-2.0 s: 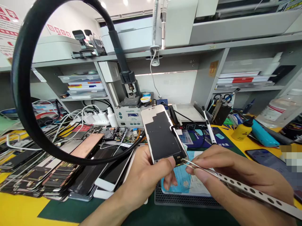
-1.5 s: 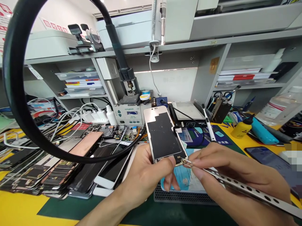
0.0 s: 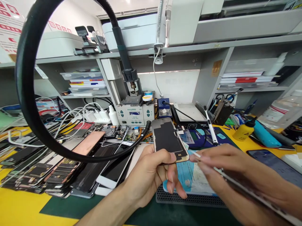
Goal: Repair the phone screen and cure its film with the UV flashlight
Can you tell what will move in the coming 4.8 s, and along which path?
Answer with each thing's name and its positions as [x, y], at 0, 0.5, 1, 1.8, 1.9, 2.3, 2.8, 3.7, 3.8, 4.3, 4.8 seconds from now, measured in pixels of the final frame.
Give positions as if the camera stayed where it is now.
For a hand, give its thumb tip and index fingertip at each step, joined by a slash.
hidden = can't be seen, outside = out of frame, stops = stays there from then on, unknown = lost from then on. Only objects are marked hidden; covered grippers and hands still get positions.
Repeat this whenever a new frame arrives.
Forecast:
phone screen panel: [168, 140] [163, 132] [169, 134] [141, 129] [141, 131] [143, 136] [143, 137] [151, 136] [151, 137] stops
small yellow bottle with black cap: [244, 131] [244, 131] [233, 131] [210, 131] [205, 138] [200, 139] [205, 136] [211, 134] stops
left hand: [174, 157]/[170, 181] [181, 149]/[180, 169] [194, 154]/[187, 165] [176, 141]/[174, 148] [176, 141]/[176, 152] [179, 145]/[181, 155] [180, 146]/[181, 152] [183, 145]/[183, 154] stops
right hand: [204, 166]/[200, 162] [209, 142]/[212, 143] [236, 119]/[240, 115] [202, 134]/[201, 122] [197, 140]/[193, 125] [198, 144]/[189, 129] [204, 140]/[191, 128] [213, 139]/[194, 128] [214, 138]/[195, 129] stops

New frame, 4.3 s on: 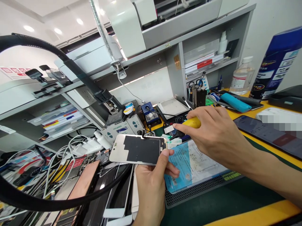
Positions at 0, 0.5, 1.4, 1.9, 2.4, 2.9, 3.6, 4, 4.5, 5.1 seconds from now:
phone screen panel: [139, 150] [139, 150] [142, 148] [142, 148] [144, 148] [139, 147] [142, 146] [142, 146] [143, 147] [146, 147]
small yellow bottle with black cap: [191, 124] [191, 124] [192, 124] [192, 123] [197, 116] [212, 103] [218, 104] stops
left hand: [167, 146]/[173, 152] [167, 147]/[174, 153] [165, 145]/[173, 152] [165, 145]/[169, 153] [161, 145]/[165, 147] [164, 147]/[165, 149] [168, 148]/[167, 148] [169, 147]/[168, 148] [171, 149]/[169, 149] [174, 150]/[169, 149]
right hand: [195, 128]/[177, 126] [194, 127]/[177, 125] [194, 128]/[177, 125] [195, 127]/[176, 124] [188, 120]/[185, 105] [206, 104]/[210, 102] [213, 107]/[217, 102] [204, 108]/[207, 104] [199, 121]/[201, 117] [202, 120]/[204, 116]

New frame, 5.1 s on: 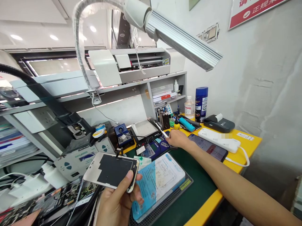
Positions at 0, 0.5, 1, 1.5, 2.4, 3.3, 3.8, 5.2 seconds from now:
phone screen panel: [112, 171] [112, 172] [110, 174] [106, 177] [110, 178] [111, 177] stops
small thin metal blade: hidden hidden hidden [144, 155] [143, 167] [142, 166] [143, 164] [142, 166]
left hand: [137, 169]/[135, 170] [138, 170]/[137, 170] [136, 169]/[137, 172] [132, 167]/[138, 171] [137, 172]/[142, 175] stops
right hand: [167, 139]/[169, 136] [164, 144]/[164, 140] [160, 142]/[161, 139] [146, 155]/[151, 161] [142, 170]/[148, 172] [143, 169]/[149, 174] [143, 169]/[149, 175] [143, 168]/[147, 175]

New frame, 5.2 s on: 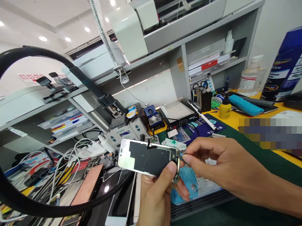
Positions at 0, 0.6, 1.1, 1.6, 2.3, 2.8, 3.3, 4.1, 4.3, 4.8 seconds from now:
phone screen panel: [149, 160] [144, 162] [144, 162] [145, 162] [147, 159] [148, 158] [141, 157] [148, 164] [148, 164] [146, 159]
small thin metal blade: [182, 156] [181, 162] [181, 163] [181, 165] [184, 171] [186, 132] [180, 148] [182, 157] [184, 160] [182, 165]
left hand: [175, 161]/[180, 165] [175, 162]/[183, 181] [177, 162]/[184, 172] [175, 163]/[183, 176] unknown
right hand: [184, 159]/[189, 168] [193, 169]/[186, 168] [197, 172]/[185, 168] [211, 183]/[187, 172] [220, 185]/[190, 177] [195, 140]/[195, 145] [189, 149]/[192, 151] [189, 155]/[189, 161] [190, 158]/[191, 165] [190, 166]/[190, 174]

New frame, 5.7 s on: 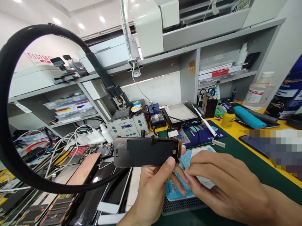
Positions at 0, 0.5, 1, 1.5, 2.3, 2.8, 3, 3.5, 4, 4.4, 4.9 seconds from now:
phone screen panel: [147, 152] [146, 153] [145, 152] [145, 153] [142, 160] [141, 165] [141, 166] [140, 166] [145, 154] [150, 150] [149, 151]
small thin metal blade: [182, 166] [182, 166] [181, 166] [181, 166] [182, 165] [182, 164] [182, 163] [183, 163] [186, 158] [188, 149] [185, 153]
left hand: [174, 157]/[185, 156] [174, 156]/[182, 153] [172, 155]/[182, 153] [172, 154]/[181, 151] [174, 158]/[181, 151] [175, 157]/[180, 150] [175, 158]/[179, 149] [176, 159]/[178, 148] [175, 155]/[183, 154] [170, 152]/[182, 152] [170, 153]/[180, 181]
right hand: [190, 171]/[189, 177] [192, 173]/[189, 178] [191, 174]/[189, 180] [191, 174]/[188, 179] [194, 173]/[192, 180] [194, 171]/[191, 177] [194, 169]/[191, 176] [196, 171]/[194, 179] [195, 159]/[197, 171] [192, 152]/[190, 151] [190, 158]/[186, 155]

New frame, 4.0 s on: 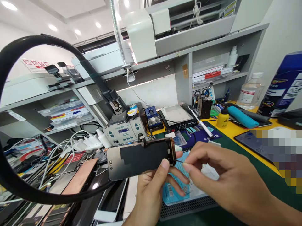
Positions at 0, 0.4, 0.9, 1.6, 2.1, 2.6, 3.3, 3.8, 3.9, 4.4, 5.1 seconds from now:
phone screen panel: [141, 159] [145, 155] [144, 155] [145, 160] [144, 166] [145, 172] [147, 174] [147, 175] [148, 175] [148, 169] [148, 172]
small thin metal blade: [180, 162] [182, 152] [180, 156] [178, 158] [179, 157] [180, 157] [181, 156] stops
left hand: [170, 159]/[179, 157] [165, 156]/[177, 155] [165, 157]/[175, 185] [170, 162]/[179, 181] [170, 165]/[179, 180] [171, 168]/[181, 184] [171, 168]/[180, 192] [171, 167]/[179, 193] [171, 168]/[180, 193] [170, 168]/[181, 181] [171, 168]/[183, 180]
right hand: [188, 162]/[190, 174] [185, 155]/[184, 154] [185, 162]/[180, 159] [182, 159]/[180, 162] [180, 160]/[182, 167] [179, 159]/[181, 165] [179, 162]/[183, 169] [178, 160]/[181, 166] [179, 161]/[182, 167] [180, 160]/[184, 167] [177, 161]/[183, 168]

